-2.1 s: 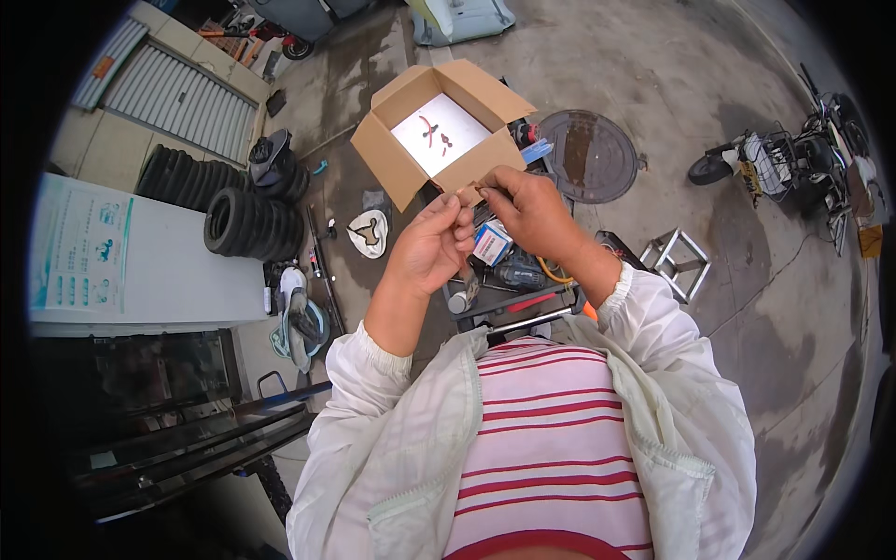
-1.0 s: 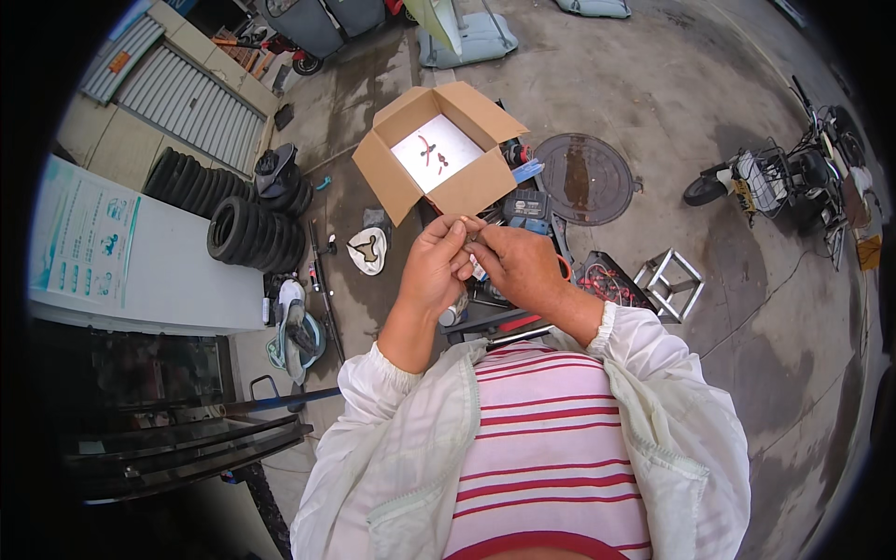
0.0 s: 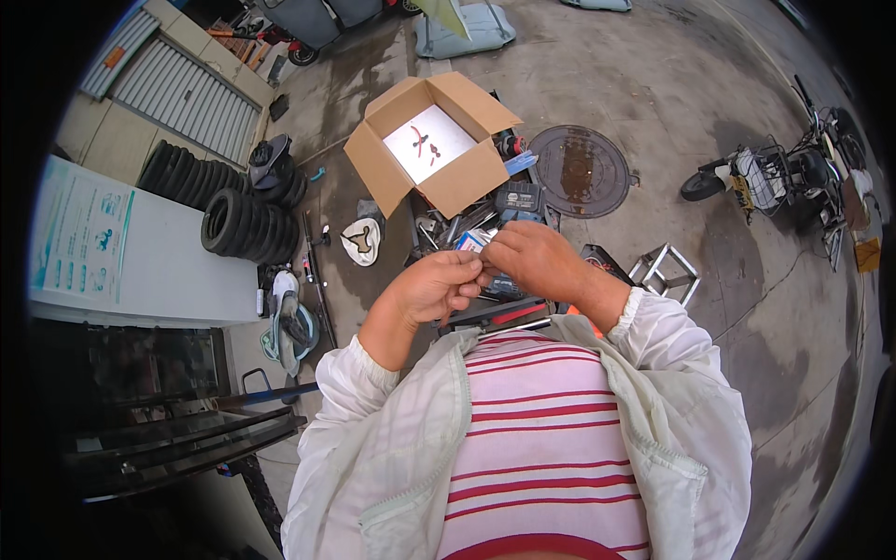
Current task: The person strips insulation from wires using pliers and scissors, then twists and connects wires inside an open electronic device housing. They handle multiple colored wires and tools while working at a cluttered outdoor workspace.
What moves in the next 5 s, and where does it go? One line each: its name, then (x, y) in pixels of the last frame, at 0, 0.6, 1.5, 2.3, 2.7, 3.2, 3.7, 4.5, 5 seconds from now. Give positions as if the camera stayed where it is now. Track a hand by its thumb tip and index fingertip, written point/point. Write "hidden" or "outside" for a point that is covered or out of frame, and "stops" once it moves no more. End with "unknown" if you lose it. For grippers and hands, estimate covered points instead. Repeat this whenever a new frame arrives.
thin brownish wire piece: (482, 259) (489, 254) (486, 269) (494, 287) (503, 291) (490, 290) (493, 289) (502, 300) (488, 289)
left hand: (478, 261)/(491, 266) (480, 257)/(480, 253) (485, 276)/(481, 276) (490, 293)/(490, 293) (497, 303)/(494, 306) (483, 293)/(491, 311) (493, 294)/(492, 303) (501, 318)/(508, 319) (491, 310)/(497, 314)
right hand: (500, 268)/(499, 259) (492, 260)/(493, 267) (492, 271)/(501, 275) (498, 290)/(504, 279) (504, 297)/(509, 298) (498, 283)/(484, 283) (499, 282)/(488, 283) (503, 278)/(501, 283) (491, 270)/(486, 273)

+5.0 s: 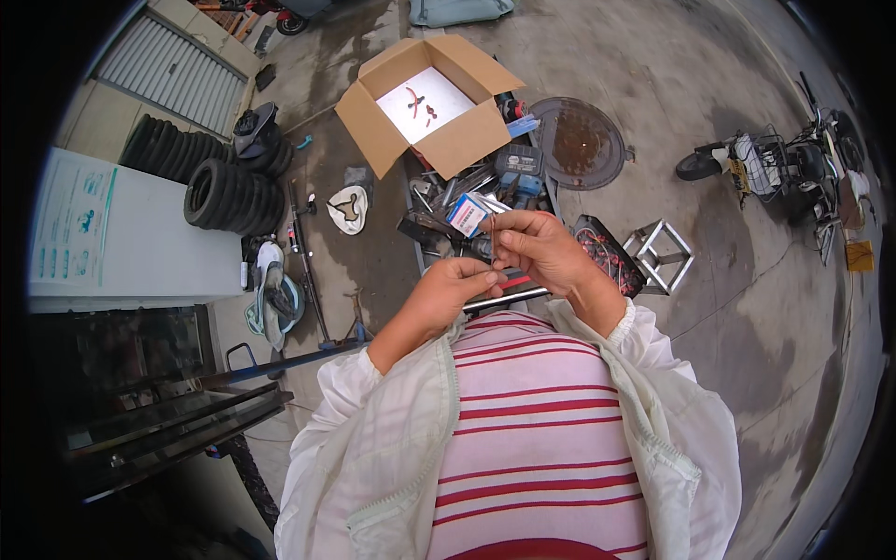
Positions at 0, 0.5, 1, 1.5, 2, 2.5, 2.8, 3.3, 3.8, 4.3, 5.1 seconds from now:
thin brownish wire piece: (494, 252) (481, 259) (464, 251) (440, 256) (408, 256) hidden hidden hidden hidden hidden hidden
short orange wire: hidden hidden hidden hidden hidden (606, 275) (606, 275) (606, 275) (610, 279) (619, 274) (634, 248)
left hand: (496, 275)/(501, 279) (474, 262)/(477, 268) (452, 243)/(457, 251) (434, 241)/(437, 248) (418, 243)/(419, 249) (391, 108)/(382, 113) (536, 219)/(533, 210) (573, 213)/(567, 209) (572, 210)/(556, 205) stops
right hand: (499, 231)/(493, 233) (486, 216)/(484, 221) (466, 201)/(471, 211) (450, 206)/(452, 215) (439, 201)/(445, 209) (565, 258)/(559, 262) (590, 298)/(585, 303) (584, 322)/(580, 325) (592, 288)/(602, 294) (611, 293)/(603, 289) (627, 262)/(623, 255)

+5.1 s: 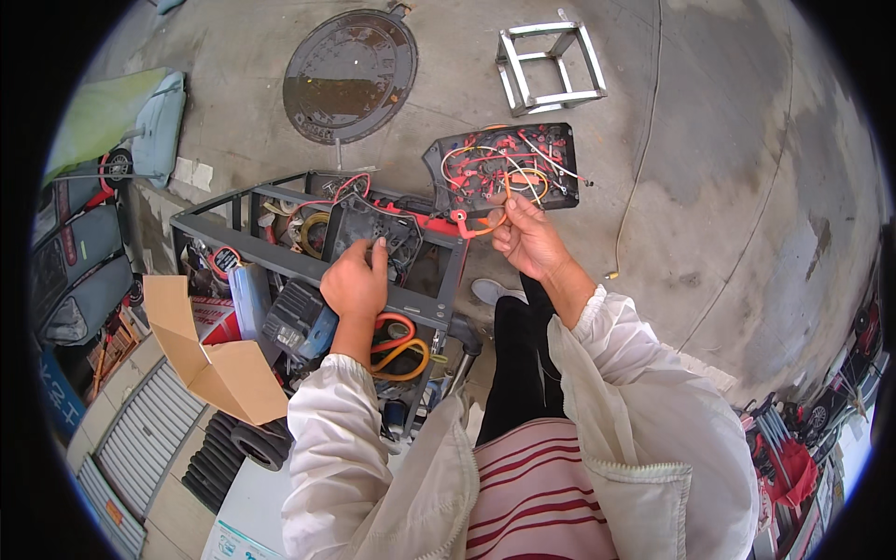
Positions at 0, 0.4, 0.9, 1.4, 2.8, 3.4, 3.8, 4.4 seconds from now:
short orange wire: (489, 228) (406, 407) (329, 544) (319, 540) (331, 553) (284, 530) (219, 472) (212, 460)
scissors with red and yellow handles: (391, 349) (391, 349) (391, 349) (391, 349) (374, 324) (273, 485) (225, 439) (233, 438)
left hand: (380, 241)/(370, 247) (383, 356)/(397, 326) (303, 496)/(310, 489) (300, 509)/(302, 502) (327, 517)/(326, 511) (260, 490)/(268, 485) (217, 447)/(224, 443) (195, 449)/(192, 445)
right hand: (513, 198)/(497, 198) (440, 312)/(418, 320) (333, 489)/(332, 472) (323, 499)/(333, 489) (399, 326)/(381, 306) (277, 510)/(304, 468) (233, 455)/(255, 432) (230, 449)/(265, 430)

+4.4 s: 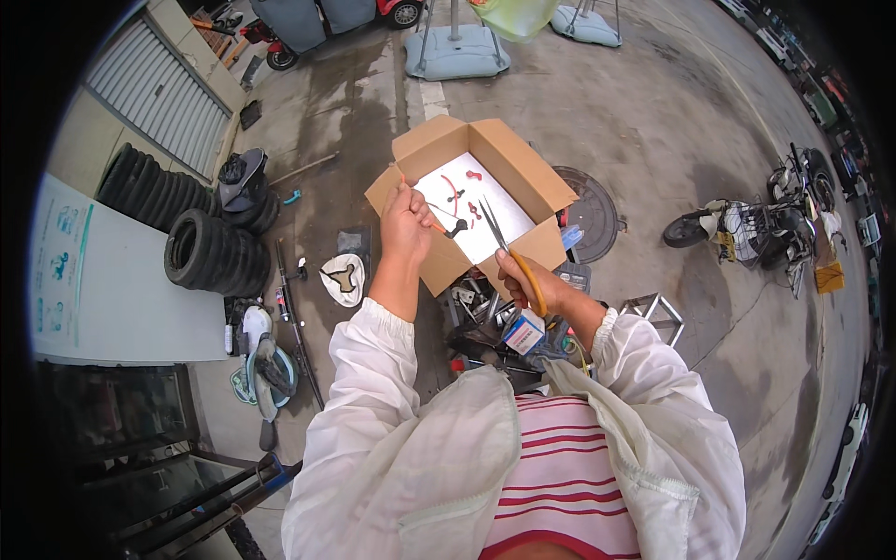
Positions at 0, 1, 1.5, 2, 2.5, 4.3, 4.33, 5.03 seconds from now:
short orange wire: (424, 214) (433, 205) (445, 216) (521, 306) (608, 342) (643, 375) stops
scissors with red and yellow handles: (507, 252) (476, 231) (513, 237) (563, 319) (637, 350) (665, 379) stops
left hand: (402, 183)/(415, 181) (409, 188)/(420, 187) (435, 193)/(451, 197) (522, 312)/(531, 308) (605, 355)/(617, 341) (644, 389)/(640, 380) (643, 388)/(638, 381) (635, 384)/(635, 372)
right hand: (499, 249)/(498, 281) (475, 221)/(462, 263) (500, 238)/(505, 261) (542, 354)/(572, 307) (623, 384)/(624, 337) (645, 410)/(662, 363) stops

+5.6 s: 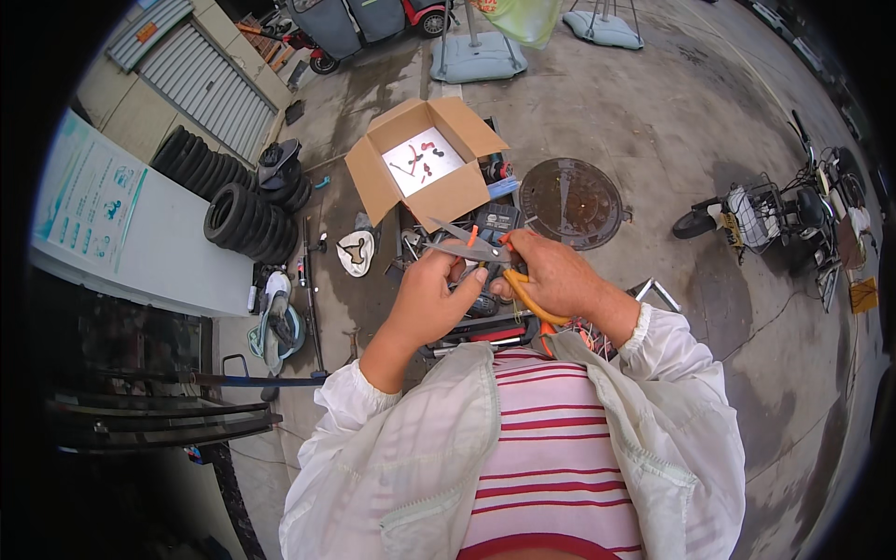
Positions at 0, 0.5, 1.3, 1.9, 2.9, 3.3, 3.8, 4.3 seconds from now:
short orange wire: (466, 249) (458, 255) (429, 283) (409, 286) (406, 290) (430, 284) (402, 299) (398, 286)
scissors with red and yellow handles: (503, 256) (496, 267) (462, 243) (459, 238) (523, 303) (519, 288) (519, 305) (524, 305)
left hand: (478, 268)/(475, 258) (484, 262)/(469, 264) (424, 281)/(439, 286) (406, 291)/(421, 295) (405, 292)/(421, 294) (428, 289)/(442, 294) (402, 303)/(413, 307) (397, 288)/(409, 294)
right hand: (491, 294)/(514, 255) (485, 294)/(499, 272) (445, 266)/(454, 283) (449, 234)/(450, 253) (523, 311)/(532, 310) (530, 284)/(536, 286) (525, 301)/(540, 289) (530, 312)/(545, 297)

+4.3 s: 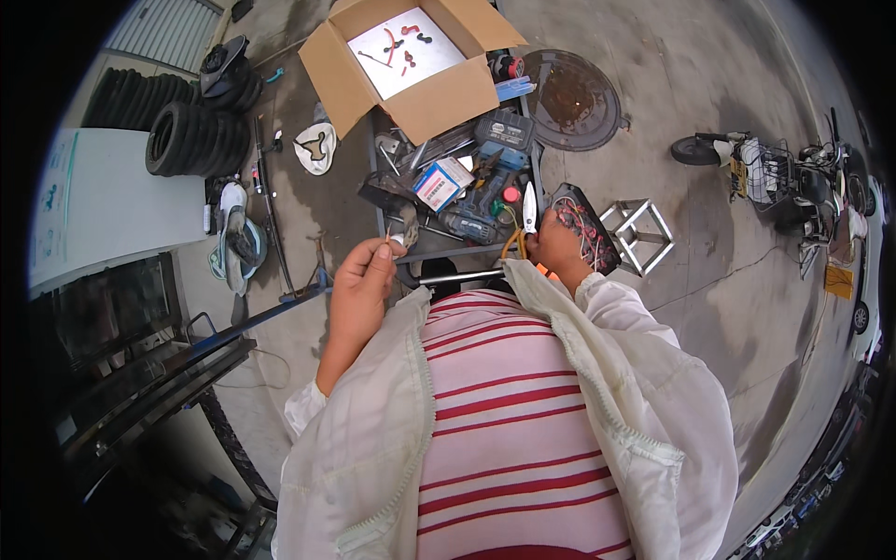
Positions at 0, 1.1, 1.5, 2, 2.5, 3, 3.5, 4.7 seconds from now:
short orange wire: (386, 241) (365, 227) (361, 234) (359, 230) (370, 203) (396, 221) (454, 247) (339, 319)
scissors with red and yellow handles: (528, 234) (468, 199) stops
left hand: (386, 246)/(401, 249) (364, 233)/(379, 237) (360, 239)/(373, 243) (360, 233)/(375, 237) (369, 210)/(384, 212) (396, 229)/(410, 224) (450, 264)/(461, 241) (369, 313)/(388, 307)
right hand: (532, 239)/(549, 222) (525, 216)/(525, 213) (524, 219)/(524, 218) (519, 197)/(518, 188) (384, 200)/(372, 186) (412, 219)/(412, 207) (512, 198)/(516, 188) (356, 310)/(334, 301)

